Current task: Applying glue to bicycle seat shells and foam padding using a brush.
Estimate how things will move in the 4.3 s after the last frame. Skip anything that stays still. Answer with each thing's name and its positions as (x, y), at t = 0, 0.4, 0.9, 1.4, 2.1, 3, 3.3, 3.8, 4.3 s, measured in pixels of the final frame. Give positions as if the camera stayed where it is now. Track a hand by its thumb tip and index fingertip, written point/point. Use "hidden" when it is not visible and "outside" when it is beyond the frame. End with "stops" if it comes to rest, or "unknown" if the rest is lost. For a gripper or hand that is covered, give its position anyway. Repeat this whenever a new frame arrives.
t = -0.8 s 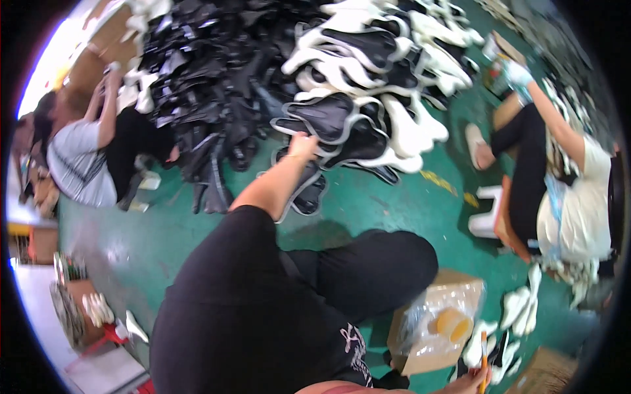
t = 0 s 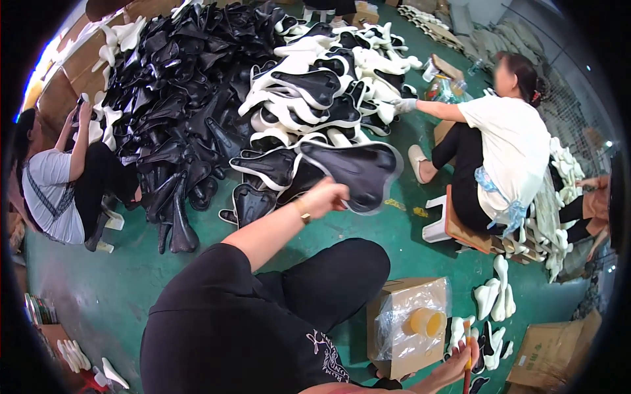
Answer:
black bicycle seat shell with white foam padding: (357, 172) (482, 306) (445, 325) (414, 311) (422, 314) (434, 302) (433, 304) (441, 303) (447, 298)
glue brush with red and yellow handle: (467, 357) (455, 385) (452, 382) (441, 353) (452, 367) (454, 361) (456, 365) (450, 363) (456, 363)
left hand: (345, 194)/(347, 188) (448, 331)/(457, 317) (432, 325)/(438, 318) (419, 305)/(410, 307) (426, 312)/(420, 309) (416, 311)/(435, 292) (411, 309)/(434, 293) (413, 316)/(439, 293) (450, 295)/(450, 286)
right hand: (470, 345)/(473, 337) (476, 348)/(476, 331) (470, 350)/(463, 343) (437, 335)/(437, 332) (446, 349)/(446, 347) (449, 341)/(448, 339) (453, 344)/(453, 341) (443, 342)/(441, 340) (453, 341)/(452, 338)

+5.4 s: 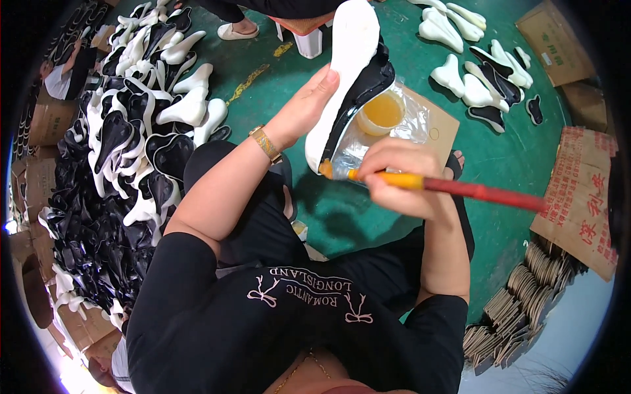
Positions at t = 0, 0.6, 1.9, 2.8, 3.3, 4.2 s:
black bicycle seat shell with white foam padding: (352, 84) (248, 80) (311, 145) (322, 142) (323, 127) (309, 103)
glue brush with red and yellow handle: (426, 184) (448, 126) (467, 134) (471, 137) (456, 176) (448, 170)
left hand: (339, 71)/(351, 64) (247, 71)/(287, 69) (342, 127)/(360, 100) (355, 122)/(368, 97) (345, 100)/(358, 77) (314, 61)/(318, 43)
right hand: (379, 172)/(373, 167) (410, 117)/(410, 113) (430, 121)/(425, 120) (430, 120)/(428, 117) (405, 174)/(404, 170) (406, 155)/(407, 150)

